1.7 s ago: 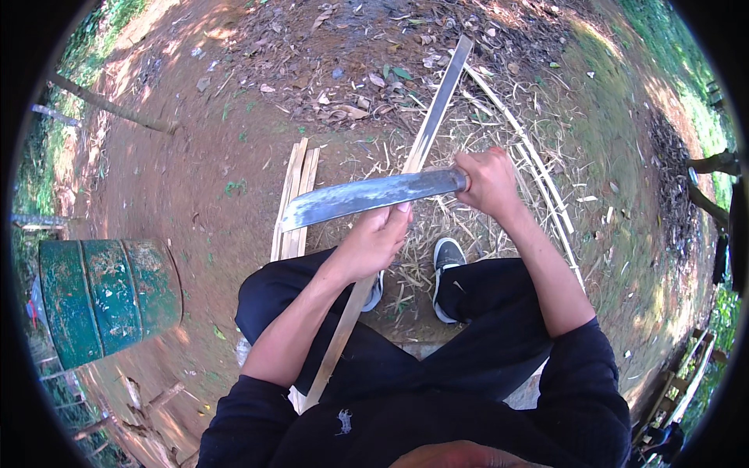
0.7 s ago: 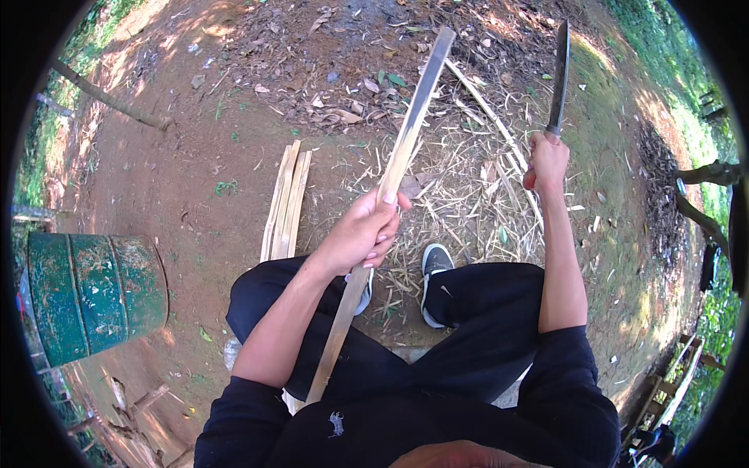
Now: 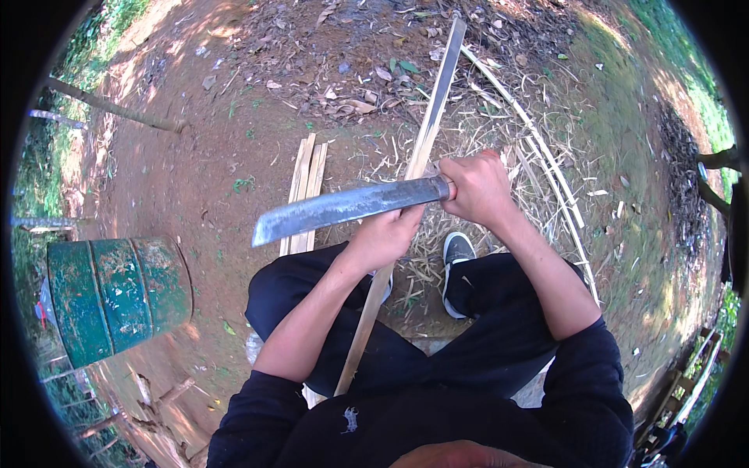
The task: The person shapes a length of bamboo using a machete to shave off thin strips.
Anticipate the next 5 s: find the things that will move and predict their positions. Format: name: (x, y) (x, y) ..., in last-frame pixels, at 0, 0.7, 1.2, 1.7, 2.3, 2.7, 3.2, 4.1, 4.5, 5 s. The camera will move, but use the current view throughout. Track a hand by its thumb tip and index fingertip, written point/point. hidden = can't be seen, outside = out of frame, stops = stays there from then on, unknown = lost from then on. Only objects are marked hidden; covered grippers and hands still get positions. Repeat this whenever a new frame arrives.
machete with wooden handle: (374, 199) (408, 144) (507, 59) (362, 186) (558, 75) (466, 89) (416, 110) (369, 175) (500, 61) (381, 146)
long flat bamboo strip: (404, 213) (402, 212) (390, 209) (398, 211) (403, 213) (389, 210) (393, 219) (378, 219) (394, 228) (374, 220)
left hand: (422, 201)/(422, 221) (421, 204)/(417, 213) (407, 184)/(419, 193) (417, 193)/(424, 206) (420, 199)/(431, 211) (404, 168)/(422, 185) (413, 212)/(412, 228) (414, 205)/(411, 201) (425, 234)/(412, 218) (409, 172)/(416, 183)
right hand: (448, 184)/(454, 180) (488, 131)/(495, 137) (522, 118)/(525, 127) (443, 181)/(451, 179) (556, 121)/(557, 131) (501, 131)/(505, 138) (498, 131)/(504, 134) (452, 173)/(457, 170) (524, 107)/(524, 113) (469, 150)/(474, 151)

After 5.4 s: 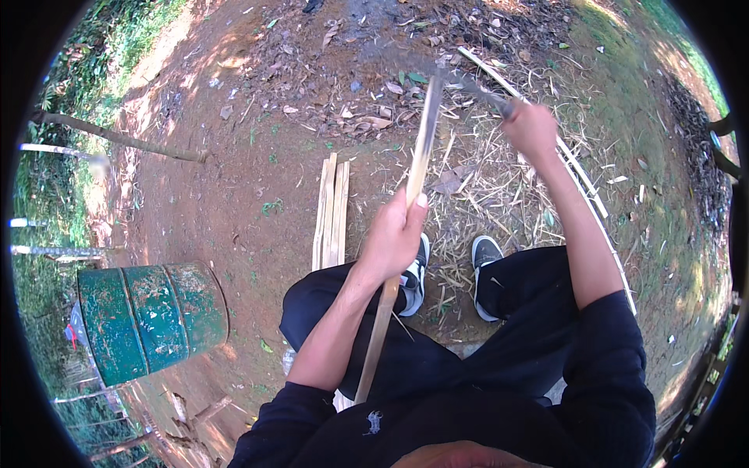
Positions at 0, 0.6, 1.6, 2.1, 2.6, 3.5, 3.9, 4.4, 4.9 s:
machete with wooden handle: (462, 84) (409, 126) (444, 89) (425, 151) (506, 50) (527, 78) (410, 116) (421, 130) (467, 68)
long flat bamboo strip: (403, 236) (401, 226) (403, 229) (404, 229) (406, 228) (384, 229) (390, 231) (382, 240) (397, 238)
left hand: (428, 199)/(429, 208) (423, 182)/(435, 193) (427, 180)/(438, 189) (434, 195)/(438, 205) (421, 177)/(436, 187) (398, 176)/(414, 183) (401, 175)/(419, 190) (408, 190)/(411, 212) (417, 187)/(435, 195)
right hand: (513, 116)/(516, 122) (486, 145)/(491, 145) (508, 128)/(513, 135) (493, 138)/(496, 134) (526, 109)/(530, 116) (540, 115)/(543, 130) (488, 133)/(490, 140) (498, 127)/(500, 128) (510, 115)/(511, 121)

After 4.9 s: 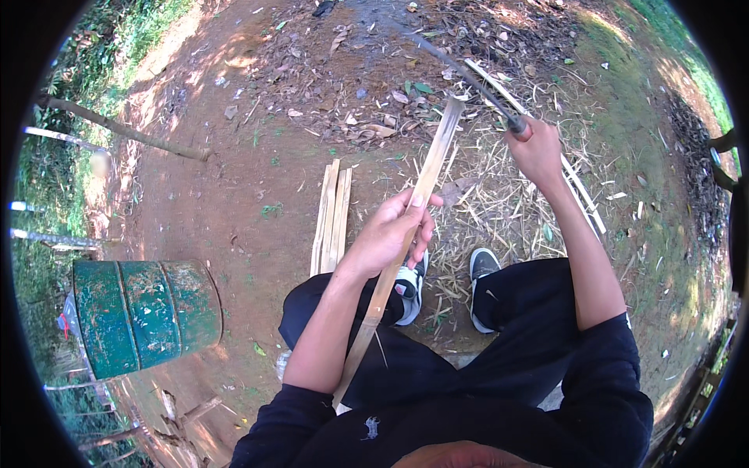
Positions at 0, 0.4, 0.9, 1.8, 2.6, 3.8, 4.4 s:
machete with wooden handle: (474, 82) (401, 185) (517, 79) (529, 82) (491, 82) (419, 133) (495, 75)
long flat bamboo strip: (399, 248) (393, 251) (377, 249) (413, 253) (384, 247) (368, 242) (370, 244)
left hand: (421, 198)/(438, 207) (418, 197)/(426, 212) (400, 189)/(411, 205) (440, 210)/(444, 225) (403, 194)/(416, 216) (388, 178)/(398, 194) (389, 178)/(401, 196)
right hand: (514, 130)/(514, 136) (480, 175)/(481, 168) (540, 123)/(543, 136) (548, 124)/(551, 133) (525, 119)/(525, 125) (485, 141)/(489, 142) (527, 118)/(530, 127)

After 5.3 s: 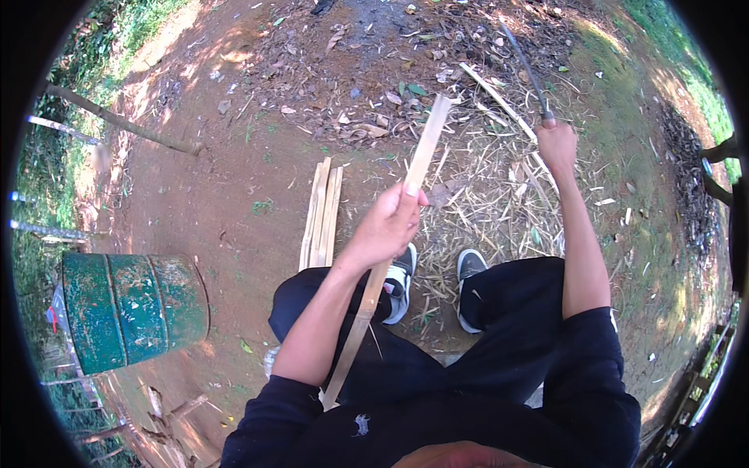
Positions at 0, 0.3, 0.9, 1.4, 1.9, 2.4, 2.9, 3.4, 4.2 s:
machete with wooden handle: (532, 80) (436, 102) (538, 90) (412, 122) (384, 184) (516, 78) (401, 130) (450, 80) (384, 180)
long flat bamboo strip: (387, 246) (387, 242) (374, 240) (384, 242) (391, 242) (396, 243) (390, 242) (422, 237) (410, 213)
left hand: (419, 187)/(428, 206) (412, 184)/(420, 204) (395, 174)/(407, 193) (390, 168)/(425, 176) (414, 186)/(419, 202) (422, 189)/(430, 175) (401, 179)/(427, 183) (439, 229)/(433, 243) (429, 188)/(433, 196)
right hand: (549, 120)/(547, 133) (501, 134)/(500, 142) (545, 127)/(547, 137) (476, 152)/(479, 153) (462, 170)/(468, 166) (529, 125)/(531, 134) (446, 162)/(460, 173) (451, 147)/(458, 163) (460, 175)/(464, 170)

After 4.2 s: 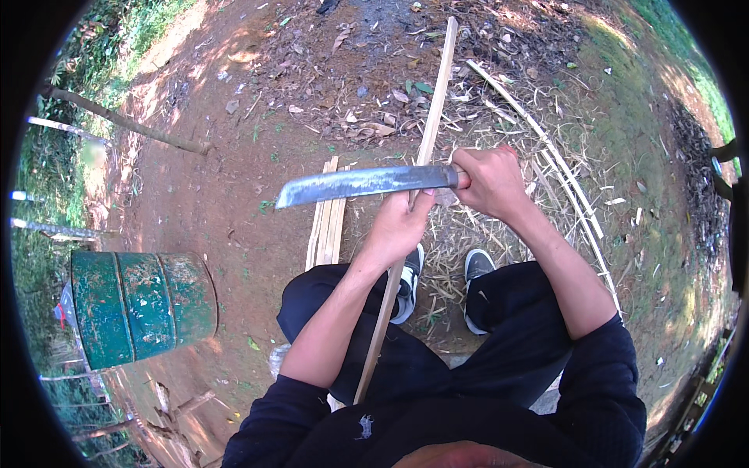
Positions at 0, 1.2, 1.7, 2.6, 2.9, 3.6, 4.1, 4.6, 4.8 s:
machete with wooden handle: (384, 180) (407, 147) (513, 94) (407, 123) (440, 113) (439, 138) (525, 81) (444, 151) (422, 178)
long flat bamboo strip: (411, 213) (395, 228) (413, 213) (400, 202) (423, 213) (413, 211) (419, 224) (414, 220) (417, 216)
left hand: (429, 187)/(434, 195) (411, 161)/(412, 151) (423, 144)/(430, 160) (400, 127)/(419, 148) (425, 159)/(438, 185) (432, 145)/(444, 173) (424, 177)/(436, 206) (424, 193)/(436, 219) (439, 214)/(432, 208)
right hand: (462, 174)/(465, 168) (459, 140)/(468, 139) (497, 115)/(502, 121) (451, 139)/(461, 139) (492, 127)/(496, 127) (515, 154)/(523, 155) (549, 130)/(552, 134) (515, 173)/(520, 177) (504, 185)/(507, 182)

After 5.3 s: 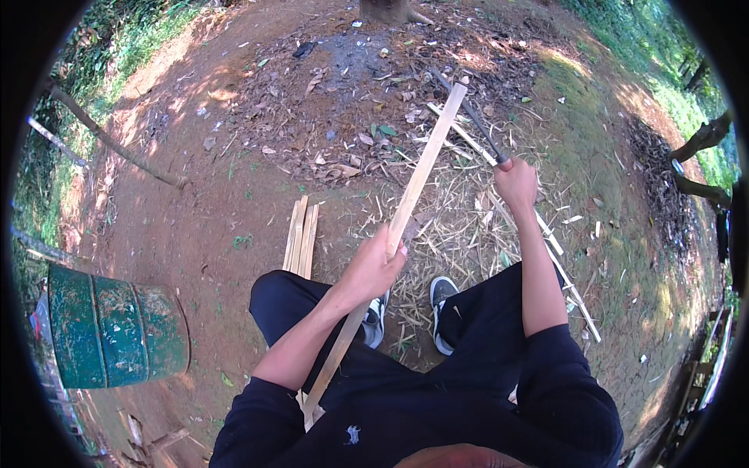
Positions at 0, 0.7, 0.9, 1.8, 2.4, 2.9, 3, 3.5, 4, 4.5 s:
machete with wooden handle: (477, 121) (428, 161) (416, 180) (459, 147) (396, 170) (429, 145) (425, 154) (367, 215) (448, 145) (444, 152)
long flat bamboo strip: (389, 248) (385, 259) (380, 259) (388, 264) (384, 269) (396, 262) (393, 254) (384, 253) (407, 251) (415, 255)
left hand: (404, 248)/(396, 244) (401, 232)/(394, 244) (398, 237)/(390, 248) (407, 226)/(401, 221) (400, 227)/(394, 208) (415, 234)/(421, 214) (410, 242)/(417, 221) (401, 245)/(402, 222) (420, 245)/(418, 217) (412, 237)/(408, 235)
right hand: (504, 164)/(505, 168) (484, 179)/(488, 180) (477, 186)/(479, 186) (455, 186)/(465, 196) (423, 194)/(437, 193) (460, 193)/(468, 197) (457, 201)/(462, 204) (431, 227)/(437, 226) (434, 203)/(437, 216) (429, 207)/(442, 220)

